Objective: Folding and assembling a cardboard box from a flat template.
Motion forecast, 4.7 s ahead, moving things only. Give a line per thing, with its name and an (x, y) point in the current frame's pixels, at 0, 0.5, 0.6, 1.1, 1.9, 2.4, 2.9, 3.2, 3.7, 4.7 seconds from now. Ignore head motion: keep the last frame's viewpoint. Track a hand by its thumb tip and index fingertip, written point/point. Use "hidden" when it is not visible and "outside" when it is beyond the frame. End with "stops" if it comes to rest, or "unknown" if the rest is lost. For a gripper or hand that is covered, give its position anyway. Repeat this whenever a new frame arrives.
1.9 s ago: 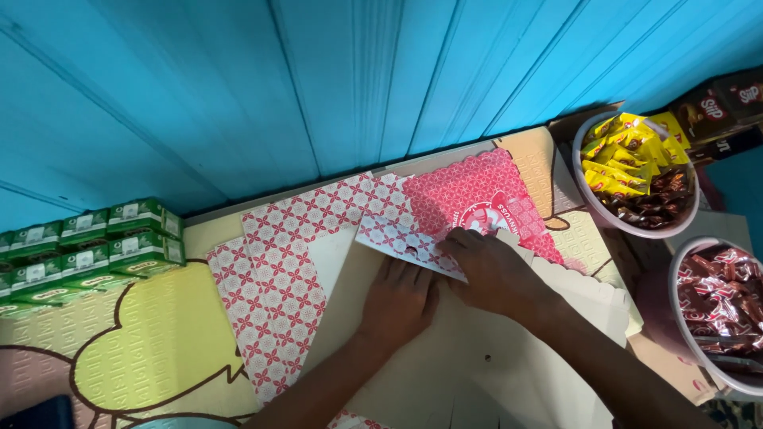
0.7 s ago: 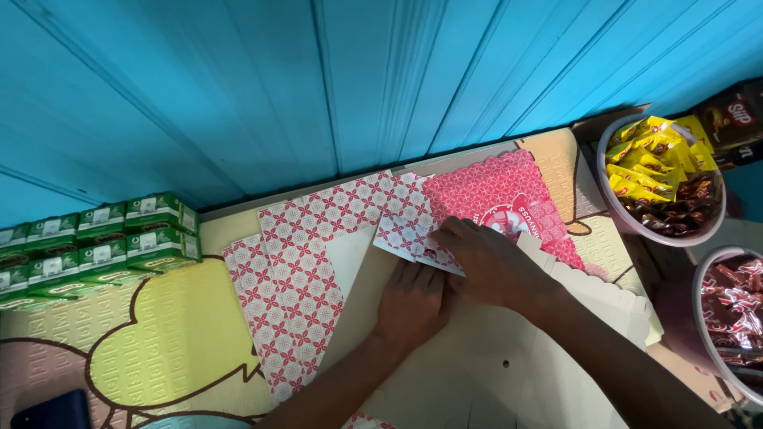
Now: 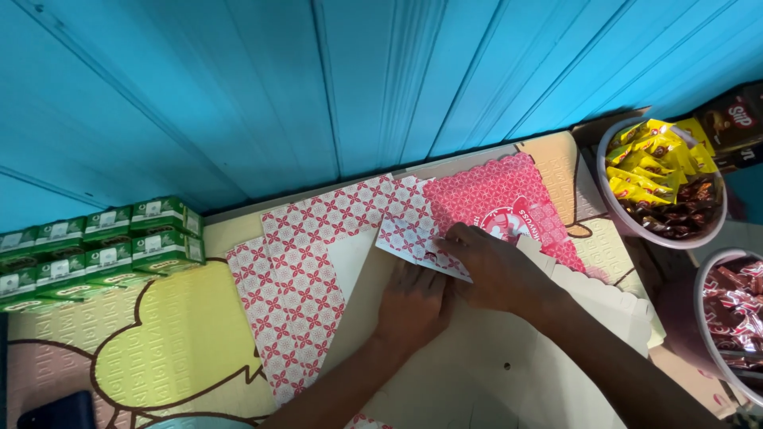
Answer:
left hand: (451, 280)/(446, 275) (448, 278)/(444, 275) (447, 282)/(444, 269) (443, 284)/(444, 264) (445, 284)/(443, 263) (445, 283)/(442, 264) (445, 283)/(443, 264) (446, 284)/(443, 267) (447, 287)/(445, 268) (445, 358)/(445, 320)
right hand: (462, 286)/(441, 253) (462, 284)/(444, 252) (461, 283)/(442, 249) (457, 281)/(438, 246) (458, 280)/(439, 247) (461, 281)/(439, 248) (460, 280)/(438, 246) (457, 279)/(438, 246) (456, 268)/(439, 245) (454, 269)/(438, 220)

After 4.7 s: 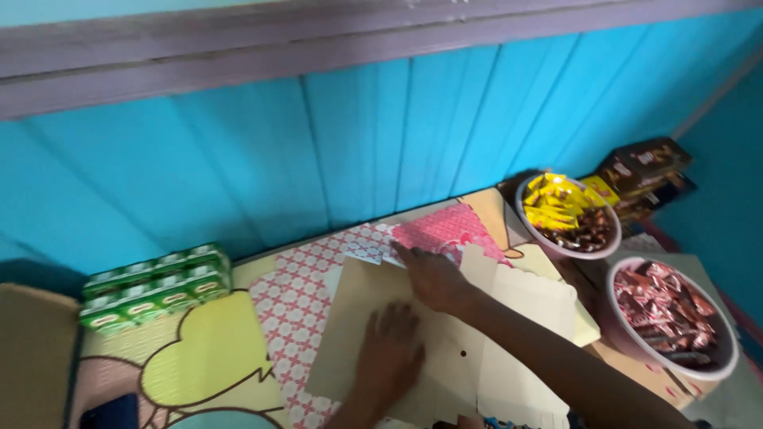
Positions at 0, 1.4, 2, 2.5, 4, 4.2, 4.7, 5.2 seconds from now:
flat cardboard box template with red-and-white pattern: (444, 343) (404, 282) (401, 307) (405, 315) (403, 317) (405, 313) (412, 308) (411, 306)
left hand: (419, 348)/(415, 317) (328, 378)/(284, 342) (372, 382)/(336, 344) (375, 390)/(340, 348) (377, 359)/(340, 316) (379, 356)/(340, 314) (487, 361)/(481, 313) (458, 322)/(463, 296)
right hand: (415, 278)/(398, 244) (519, 267)/(499, 257) (526, 282)/(490, 290) (584, 248)/(589, 237) (568, 240)/(557, 231) (558, 275)/(544, 266) (521, 326)/(510, 287) (510, 326)/(510, 297)

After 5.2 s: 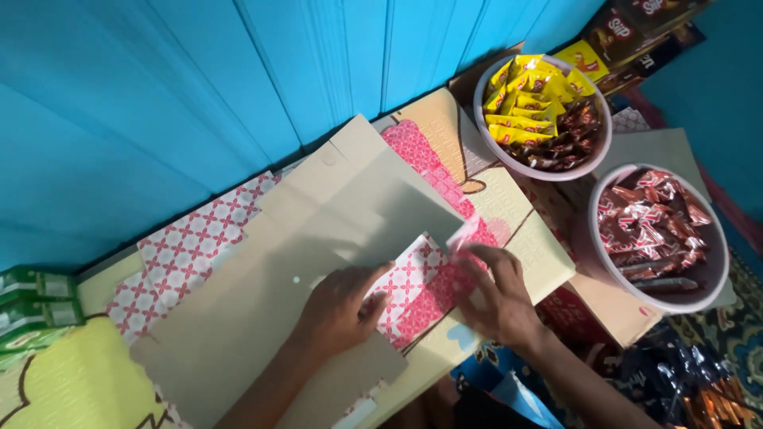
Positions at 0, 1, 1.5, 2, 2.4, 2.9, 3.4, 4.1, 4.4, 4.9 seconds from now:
left hand: (384, 298)/(389, 265) (381, 290)/(385, 259) (373, 289)/(379, 262) stops
right hand: (451, 286)/(452, 259) (438, 304)/(429, 286) (427, 312)/(417, 297) (412, 322)/(401, 307) (403, 336)/(392, 324) (399, 354)/(384, 338) (408, 335)/(398, 317) (429, 312)/(419, 295) (435, 312)/(426, 292) (445, 299)/(437, 285)

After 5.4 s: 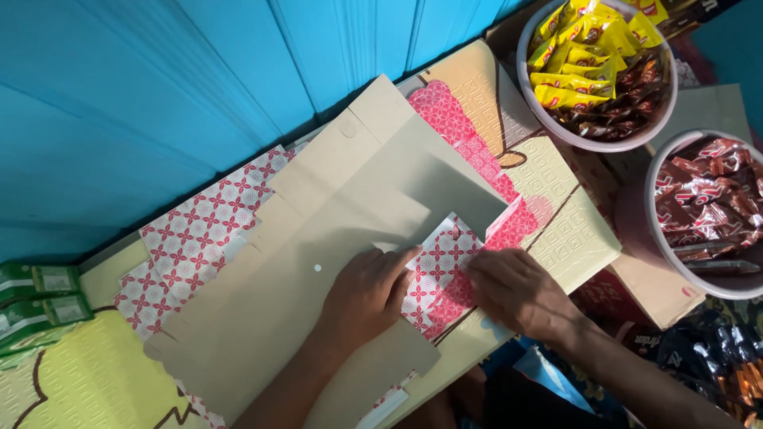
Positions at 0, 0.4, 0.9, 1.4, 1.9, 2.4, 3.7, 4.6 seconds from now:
right hand: (473, 284)/(464, 273) (457, 305)/(451, 286) (440, 330)/(430, 313) (432, 336)/(425, 327) (449, 313)/(439, 300) (455, 300)/(454, 289) (472, 274)/(467, 266) (453, 295)/(453, 285)

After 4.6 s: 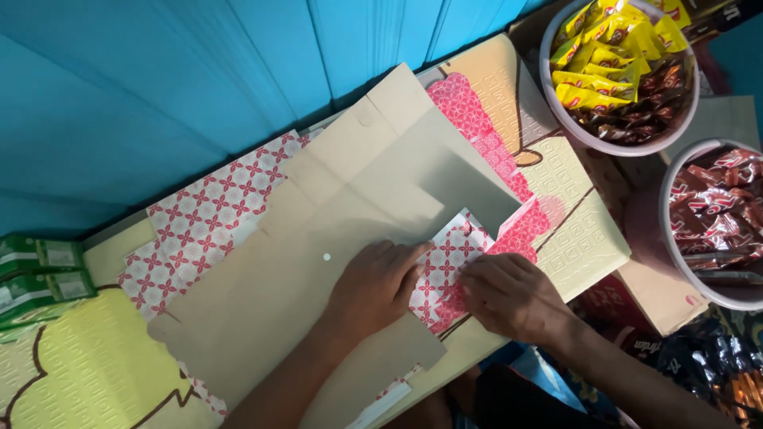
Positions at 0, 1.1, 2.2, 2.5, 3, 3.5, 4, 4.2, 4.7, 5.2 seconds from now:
left hand: (422, 266)/(431, 244) (407, 268)/(419, 243) (419, 265)/(429, 243) (419, 265)/(427, 243) (394, 255)/(410, 224) (403, 260)/(416, 229) (405, 262)/(413, 233) (407, 263)/(415, 232) stops
right hand: (462, 290)/(462, 280) (435, 326)/(428, 316) (452, 298)/(453, 289) (461, 288)/(461, 278) (461, 324)/(447, 281) (440, 329)/(436, 268) (434, 322)/(423, 257) (468, 353)/(471, 296) (445, 341)/(437, 264) (443, 341)/(437, 264)

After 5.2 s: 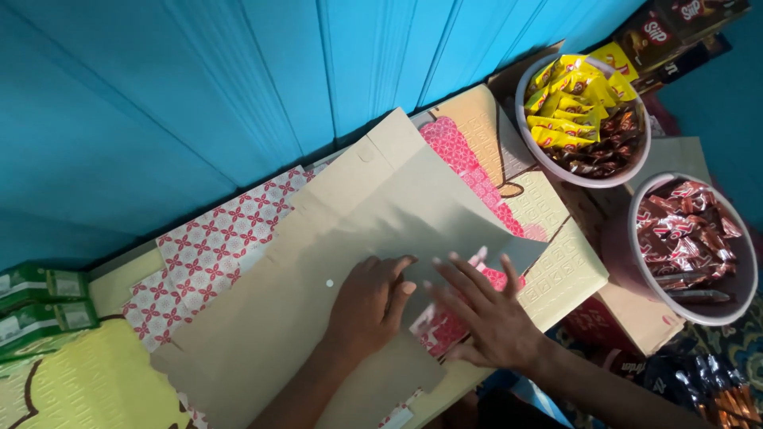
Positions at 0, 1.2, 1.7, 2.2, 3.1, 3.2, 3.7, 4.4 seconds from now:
left hand: (410, 285)/(413, 260) (412, 287)/(411, 262) (414, 288)/(412, 263) (414, 294)/(413, 262) (421, 301)/(416, 267) (423, 305)/(415, 273) (406, 290)/(409, 266) (414, 297)/(407, 281)
right hand: (442, 360)/(432, 287) (438, 346)/(422, 284) (444, 348)/(434, 290) (445, 338)/(437, 292) (439, 323)/(432, 286) (436, 321)/(425, 280) (421, 317)/(406, 265) (451, 293)/(448, 246)

